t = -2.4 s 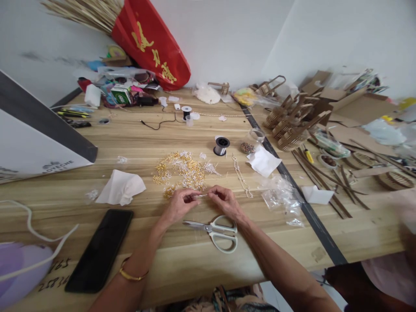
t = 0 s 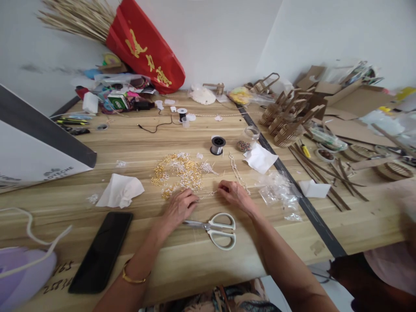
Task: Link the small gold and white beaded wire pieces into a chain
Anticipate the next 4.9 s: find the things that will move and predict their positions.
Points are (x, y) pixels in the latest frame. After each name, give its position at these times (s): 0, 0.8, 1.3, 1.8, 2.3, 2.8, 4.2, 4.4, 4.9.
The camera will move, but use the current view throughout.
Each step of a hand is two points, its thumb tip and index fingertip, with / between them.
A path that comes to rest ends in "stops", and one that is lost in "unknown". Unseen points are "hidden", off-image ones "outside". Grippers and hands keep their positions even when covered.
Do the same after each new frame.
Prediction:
left hand: (197, 203)/(199, 203) (198, 202)/(199, 205) (190, 198)/(189, 200) (193, 200)/(190, 201) (195, 203)/(190, 203) (187, 200)/(189, 204) (180, 201)/(182, 206) stops

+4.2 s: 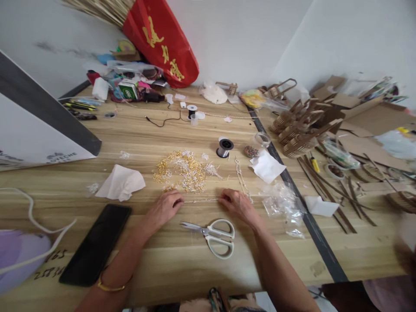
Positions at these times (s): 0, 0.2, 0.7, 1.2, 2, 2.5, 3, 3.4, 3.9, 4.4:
short beaded wire chain with ring clasp: (201, 199) (201, 199) (201, 199) (201, 200) (192, 203) (178, 211) (178, 211) (196, 208) stops
left hand: (181, 202)/(183, 206) (182, 201)/(183, 205) (181, 200)/(181, 203) (181, 200)/(181, 204) (173, 201)/(173, 208) (158, 211)/(158, 218) (162, 209)/(164, 209) (196, 209)/(205, 201) (200, 210)/(205, 201) (198, 209)/(200, 212)
right hand: (221, 199)/(222, 202) (222, 199)/(223, 202) (223, 199)/(223, 201) (222, 200)/(223, 201) (217, 201)/(218, 202) (204, 209)/(204, 212) stops

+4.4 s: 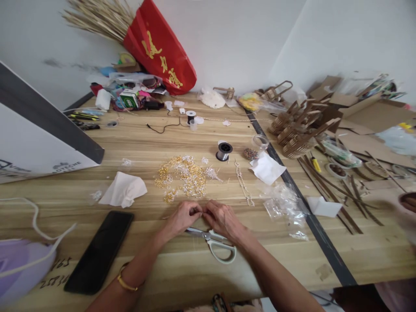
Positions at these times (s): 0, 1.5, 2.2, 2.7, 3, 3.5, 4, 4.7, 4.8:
right hand: (204, 214)/(205, 215) (210, 203)/(209, 203) (210, 200)/(209, 202) (199, 199)/(200, 198) (201, 198)/(201, 198) (203, 199)/(202, 200) (203, 216)/(200, 215) (208, 222)/(202, 222) (209, 217)/(204, 217)

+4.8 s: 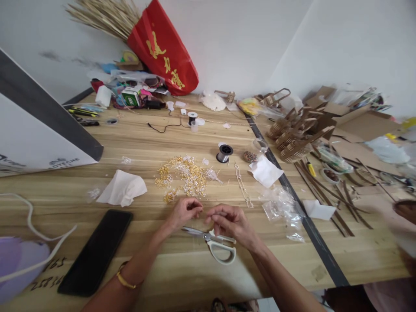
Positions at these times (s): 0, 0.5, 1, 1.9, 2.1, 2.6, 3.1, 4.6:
short beaded wire chain with ring clasp: (202, 214) (204, 212) (204, 212) (205, 212) (205, 214) (203, 210) (205, 202) (202, 211)
left hand: (205, 209)/(203, 211) (205, 209)/(204, 212) (205, 209)/(204, 213) (205, 212)/(204, 215) (205, 214)/(207, 217) (203, 206)/(204, 203) (202, 203)/(202, 206) (198, 198)/(200, 199)
right hand: (212, 217)/(206, 217) (220, 203)/(214, 202) (221, 198)/(218, 195) (233, 196)/(228, 193) (226, 195)/(222, 197) (211, 199)/(208, 200) (208, 205)/(204, 206) (212, 196)/(210, 198)

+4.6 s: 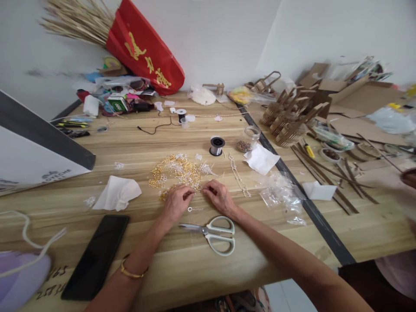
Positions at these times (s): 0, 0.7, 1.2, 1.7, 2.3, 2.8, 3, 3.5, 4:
short beaded wire chain with ring clasp: (194, 209) (194, 209) (194, 209) (194, 209) (201, 206) (203, 204) (201, 199) (195, 196) (195, 196)
left hand: (192, 194)/(195, 195) (183, 186)/(184, 187) (196, 191)/(199, 189) (195, 192)/(197, 194) (202, 210)/(201, 210) (202, 207)/(202, 211) (199, 202)/(200, 204) (197, 196)/(194, 197) (198, 194)/(194, 199)
right hand: (205, 191)/(204, 192) (205, 185)/(204, 186) (201, 189)/(200, 191) (200, 192)/(197, 193) (204, 186)/(203, 189) (203, 187)/(202, 188) (203, 187)/(202, 188) (201, 191)/(199, 192) (198, 197)/(196, 197)

